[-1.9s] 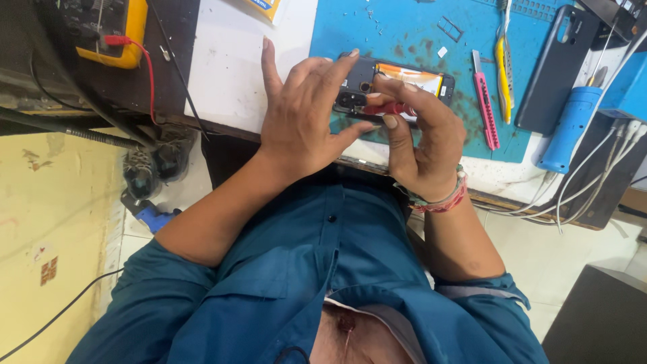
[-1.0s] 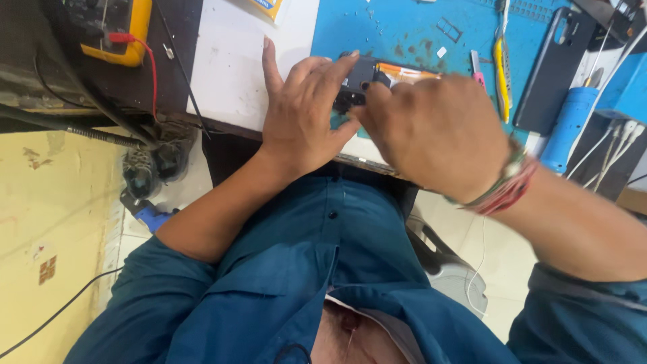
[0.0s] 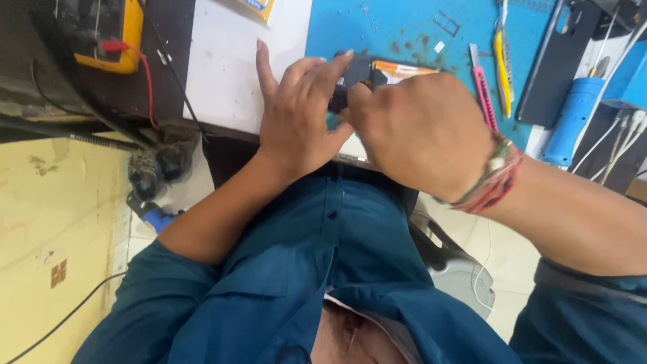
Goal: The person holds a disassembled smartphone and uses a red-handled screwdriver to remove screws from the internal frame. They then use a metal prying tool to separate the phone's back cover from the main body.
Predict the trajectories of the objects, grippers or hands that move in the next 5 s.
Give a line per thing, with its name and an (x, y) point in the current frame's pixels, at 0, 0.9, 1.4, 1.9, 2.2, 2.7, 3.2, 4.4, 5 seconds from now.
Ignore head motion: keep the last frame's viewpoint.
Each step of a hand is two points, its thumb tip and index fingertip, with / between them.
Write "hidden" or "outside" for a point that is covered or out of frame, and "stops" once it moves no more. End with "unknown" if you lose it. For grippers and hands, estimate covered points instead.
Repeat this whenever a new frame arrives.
red-handled screwdriver: hidden outside (408, 87) (398, 102) (401, 103) (397, 105) (397, 108) (403, 107) hidden
left hand: (353, 118)/(346, 53) (367, 116)/(348, 53) (353, 103)/(345, 91) (355, 113)/(351, 103) (354, 113)/(350, 103) (355, 113)/(351, 103) (354, 115)/(352, 104) (374, 129)/(358, 95) (373, 124)/(356, 93)
right hand: (350, 113)/(366, 105) outside (421, 90)/(450, 76) (401, 108)/(417, 85) (409, 108)/(431, 86) (407, 110)/(429, 89) (405, 110)/(427, 94) (407, 107)/(416, 82) (382, 108)/(387, 101)

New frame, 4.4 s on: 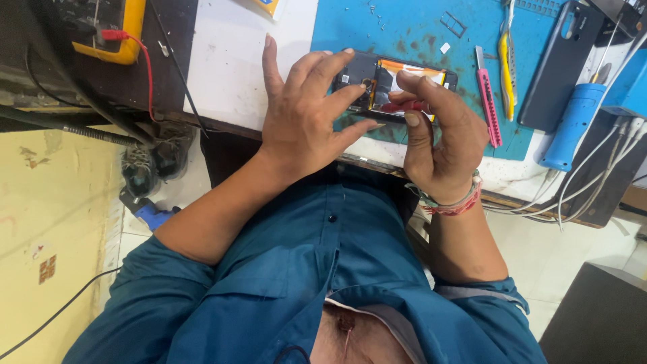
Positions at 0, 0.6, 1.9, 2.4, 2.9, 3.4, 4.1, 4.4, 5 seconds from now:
red-handled screwdriver: (404, 105) hidden hidden (421, 74) (414, 28) (418, 39) (417, 83) (412, 92) (382, 105)
left hand: (373, 127)/(358, 92) (373, 122)/(356, 90) (366, 118)/(354, 90) (368, 122)/(354, 84) (365, 115)/(353, 87) (363, 107)/(353, 75) (358, 108)/(353, 101) (352, 110)/(350, 102) (348, 110)/(344, 105)
right hand: (408, 105)/(419, 80) (383, 106)/(389, 99) (377, 113)/(403, 103) (410, 74)/(425, 73) (407, 30)/(427, 12) (415, 44)/(438, 32) (421, 81)/(447, 56) (408, 94)/(446, 61) (379, 111)/(396, 91)

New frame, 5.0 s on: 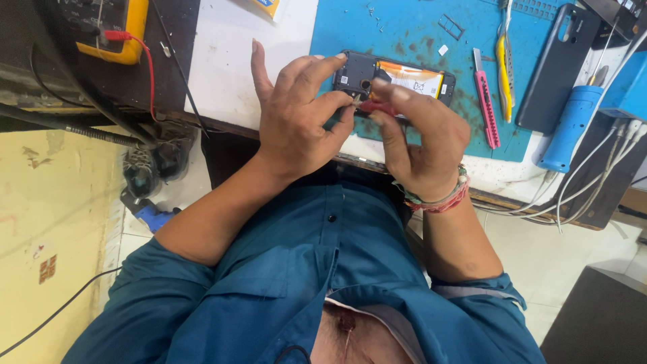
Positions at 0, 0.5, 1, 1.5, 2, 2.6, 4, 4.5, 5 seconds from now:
red-handled screwdriver: (380, 105) (370, 95) (347, 103) hidden hidden hidden (405, 77) (413, 86) (408, 97)
left hand: (347, 111)/(343, 106) (370, 123)/(333, 42) (362, 117)/(335, 41) (357, 119)/(335, 39) (357, 116)/(337, 40) (357, 112)/(336, 39) (354, 102)/(347, 91) (351, 106)/(345, 100) (350, 109)/(349, 104)
right hand: (378, 111)/(394, 91) (373, 97)/(381, 66) (361, 102)/(350, 84) (350, 97)/(370, 83) (348, 95)/(348, 71) (350, 90)/(368, 81) (421, 72)/(443, 49) (420, 86)/(452, 63) (410, 95)/(443, 68)

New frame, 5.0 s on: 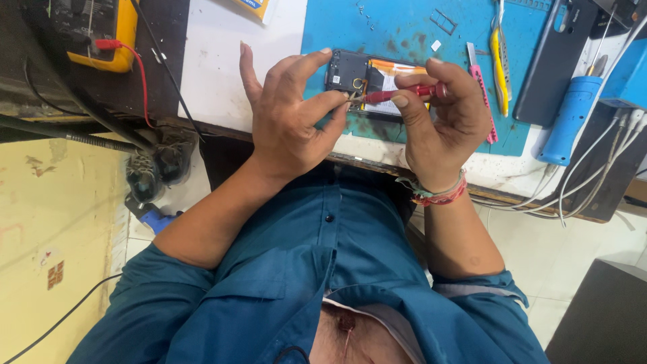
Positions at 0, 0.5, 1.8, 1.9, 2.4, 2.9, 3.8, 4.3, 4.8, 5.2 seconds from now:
red-handled screwdriver: (399, 95) (374, 37) (348, 24) (353, 25) (348, 33) (343, 39) (351, 29) (417, 5) (432, 24) (422, 36)
left hand: (343, 109)/(341, 104) (357, 110)/(320, 48) (350, 110)/(335, 102) (349, 111)/(334, 103) (349, 109)/(336, 99) (349, 108)/(336, 98) (351, 107)/(338, 98) (352, 108)/(340, 93) (352, 89)/(339, 61) (358, 49)/(348, 46)
right hand: (401, 92)/(433, 64) (379, 40)/(387, 3) (340, 28)/(349, 5) (340, 32)/(350, 9) (345, 24)/(367, 17) (344, 27)/(364, 9) (355, 6)/(371, 8) (431, 1)/outside (441, 25)/outside (435, 41)/(477, 6)

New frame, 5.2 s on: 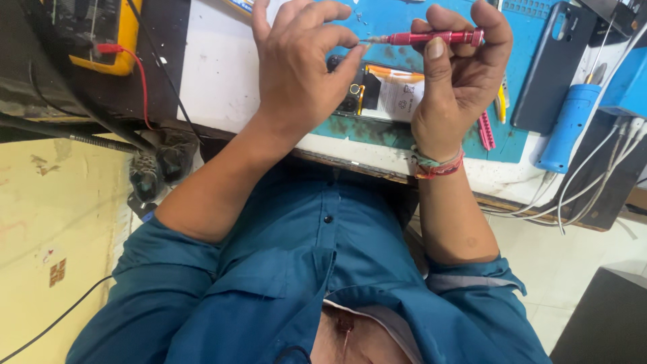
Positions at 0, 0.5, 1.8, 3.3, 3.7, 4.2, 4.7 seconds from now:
red-handled screwdriver: (425, 38) (422, 41) (482, 66) (479, 68) (473, 63) (469, 62) (472, 14)
left hand: (360, 50)/(350, 48) (361, 50)/(355, 41) (380, 124)/(405, 79) (391, 126)/(401, 94) (390, 124)/(400, 91) (388, 125)/(397, 93) (384, 124)/(397, 93)
right hand: (437, 43)/(480, 8) (430, 45)/(473, 14) (488, 66)/(527, 40) (480, 68)/(516, 66) (488, 67)/(511, 63) (474, 55)/(505, 55) (458, 17)/(471, 8)

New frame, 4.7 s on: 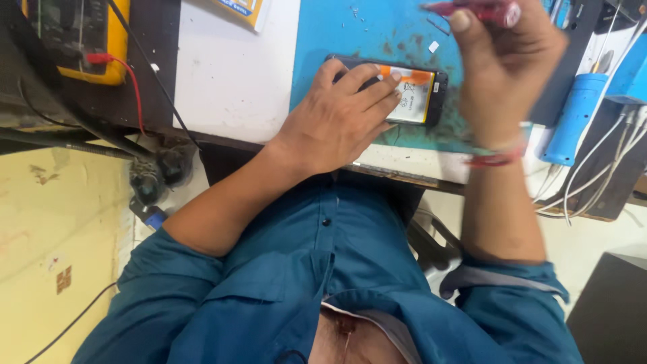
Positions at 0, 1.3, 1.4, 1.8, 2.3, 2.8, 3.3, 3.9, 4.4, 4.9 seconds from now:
red-handled screwdriver: (471, 10) (427, 74) (425, 77) (419, 89) (493, 93) (488, 92) (486, 97) (474, 91) (479, 79) (409, 14)
left hand: (384, 124)/(396, 92) (366, 86)/(362, 74) (366, 86)/(362, 75) (365, 92)/(362, 80) (386, 129)/(394, 73) (385, 128)/(387, 89) stops
right hand: (457, 14)/(470, 4) (431, 72)/(468, 51) (427, 77)/(463, 58) (414, 96)/(459, 66) (494, 94)/(538, 78) (485, 89)/(521, 70) (483, 96)/(518, 99) (490, 92)/(513, 94) (481, 69)/(509, 73) (411, 17)/outside

